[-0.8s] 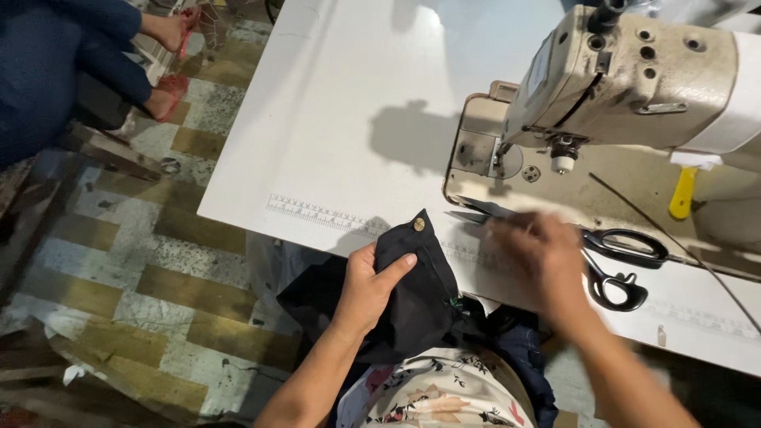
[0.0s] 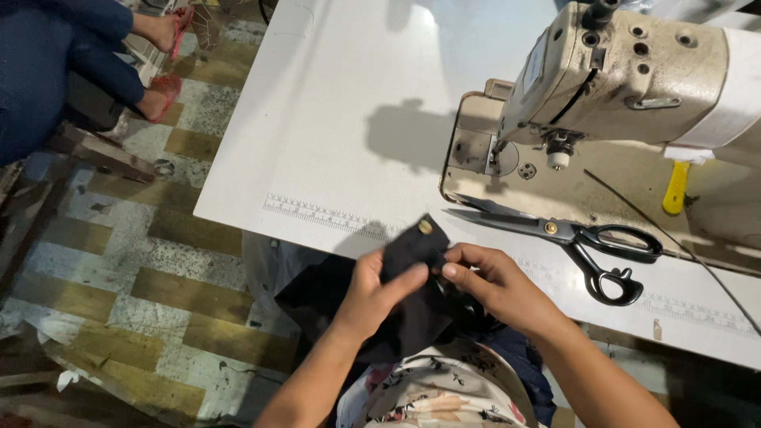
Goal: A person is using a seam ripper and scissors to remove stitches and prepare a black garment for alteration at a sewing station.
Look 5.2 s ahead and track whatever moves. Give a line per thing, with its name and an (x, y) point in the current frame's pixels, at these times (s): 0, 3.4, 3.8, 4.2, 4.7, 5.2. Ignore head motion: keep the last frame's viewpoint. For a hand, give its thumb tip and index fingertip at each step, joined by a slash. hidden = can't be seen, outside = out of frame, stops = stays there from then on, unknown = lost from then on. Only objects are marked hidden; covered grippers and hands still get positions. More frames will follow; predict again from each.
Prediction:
black garment: (404, 303) (341, 296) (305, 336) (323, 299) (359, 311) (336, 357)
left hand: (419, 268)/(423, 258) (391, 292)/(404, 279) (314, 268)/(299, 287) (271, 235)/(271, 255) (367, 238)/(373, 242) (404, 309)/(380, 307)

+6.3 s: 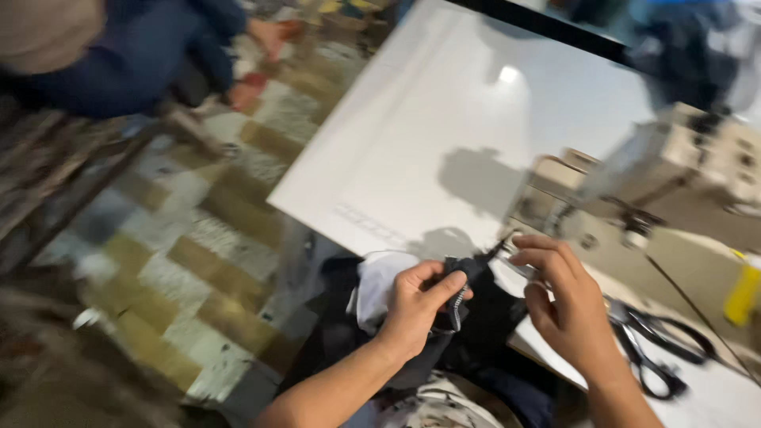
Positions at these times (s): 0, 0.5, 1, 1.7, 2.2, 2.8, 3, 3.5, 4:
black garment: (446, 327) (456, 329) (474, 322) (471, 326) (469, 333) (462, 336) (466, 340) (474, 344) (467, 344)
black-handled tailor scissors: (618, 315) (618, 315) (618, 315) (654, 338) (585, 392) (532, 358) (532, 357) (564, 367) (550, 343)
left hand: (460, 275)/(456, 281) (478, 288)/(472, 291) (484, 289)/(477, 285) (467, 287)/(465, 285) (481, 298)/(482, 292) (479, 308)/(486, 305) (477, 312)/(484, 308) (462, 325)/(461, 326) (477, 317)/(482, 315)
right hand: (540, 283)/(517, 267) (481, 284)/(489, 263) (530, 279)/(536, 269) (592, 322)/(578, 286) (563, 395)/(560, 396) (502, 336)/(512, 341) (502, 335)/(509, 341) (537, 326)/(529, 327) (504, 320)/(500, 312)

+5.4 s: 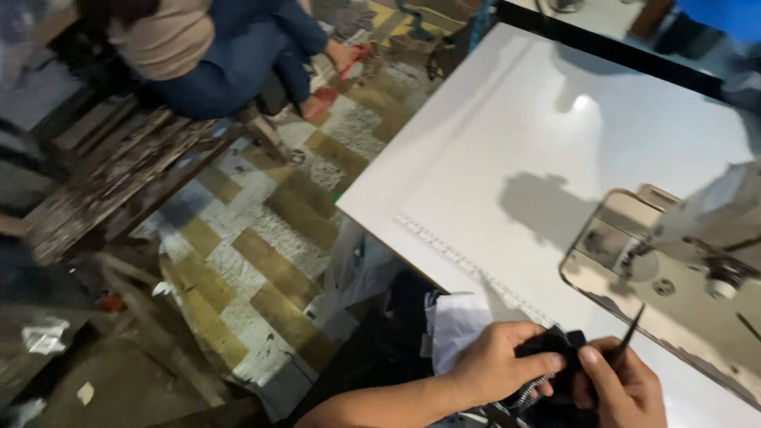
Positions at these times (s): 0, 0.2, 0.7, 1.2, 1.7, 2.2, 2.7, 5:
black garment: (541, 392) (540, 385) (537, 373) (531, 382) (531, 384) (551, 401) (537, 390) (427, 339)
black-handled tailor scissors: (618, 363) (616, 358) (613, 404) (584, 421) (586, 420) (587, 414) outside (738, 383)
left hand: (563, 360)/(559, 354) (556, 345)/(552, 348) (550, 338)/(550, 333) (545, 349)/(548, 359) (544, 357)/(547, 367) (556, 402)/(552, 415) (543, 363)/(548, 364) (575, 427)/(609, 383)
right hand: (587, 350)/(582, 362) (588, 347)/(584, 347) (622, 371)/(598, 347) (561, 388)/(566, 391) (564, 382)/(560, 383) (583, 381)/(577, 386) (577, 390)/(573, 390) outside

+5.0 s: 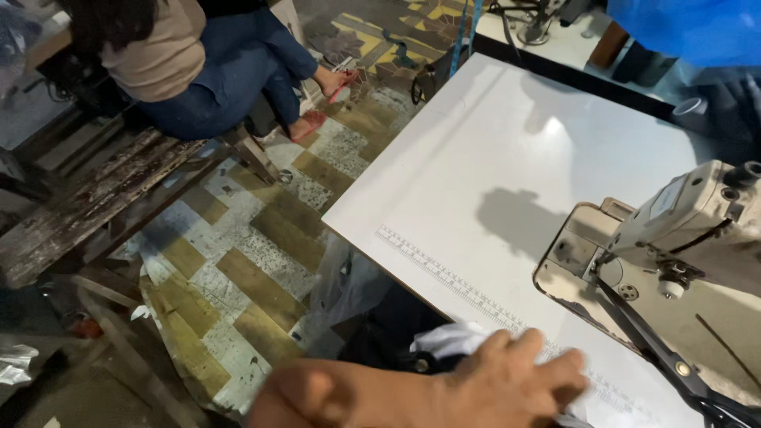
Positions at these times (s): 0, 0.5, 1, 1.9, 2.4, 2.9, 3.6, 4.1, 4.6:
black garment: (410, 351) (426, 357) outside (516, 371) (500, 382) (487, 379) hidden hidden hidden
left hand: outside/(581, 384) outside/(613, 424) (580, 415)/(582, 399) (514, 324)/(515, 322) (508, 328)/(509, 319) (494, 344)/(490, 341) unknown

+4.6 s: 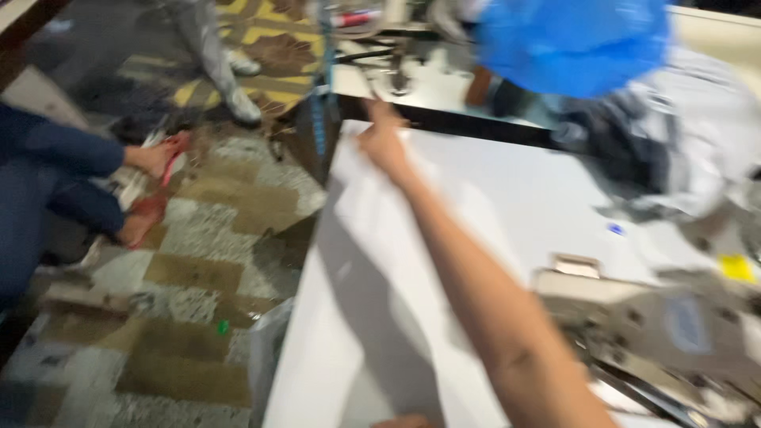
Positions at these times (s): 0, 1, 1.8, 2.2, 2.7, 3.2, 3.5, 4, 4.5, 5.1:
black-handled tailor scissors: (654, 398) (654, 398) (654, 398) (654, 398) (733, 427) (713, 423) (727, 427) stops
left hand: (93, 153)/(139, 172) outside outside outside outside outside outside outside outside outside
right hand: (353, 137)/(368, 124) outside unknown

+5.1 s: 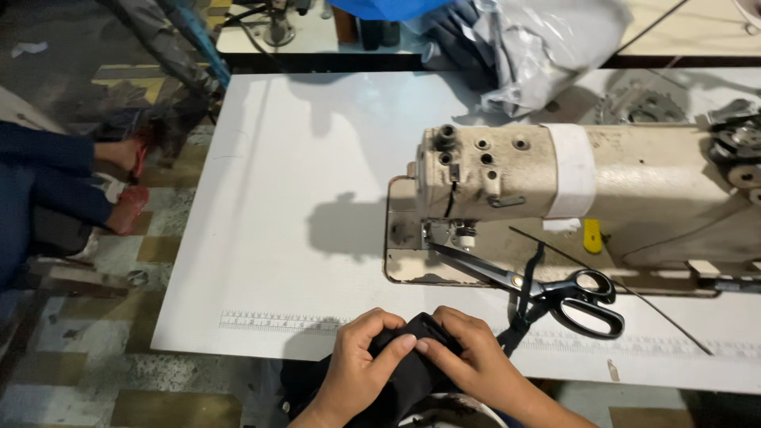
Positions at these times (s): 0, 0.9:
black garment: (404, 378) (386, 369)
left hand: (411, 335)/(404, 335) (389, 327)/(385, 324)
right hand: (420, 340)/(445, 348) (411, 340)/(419, 350)

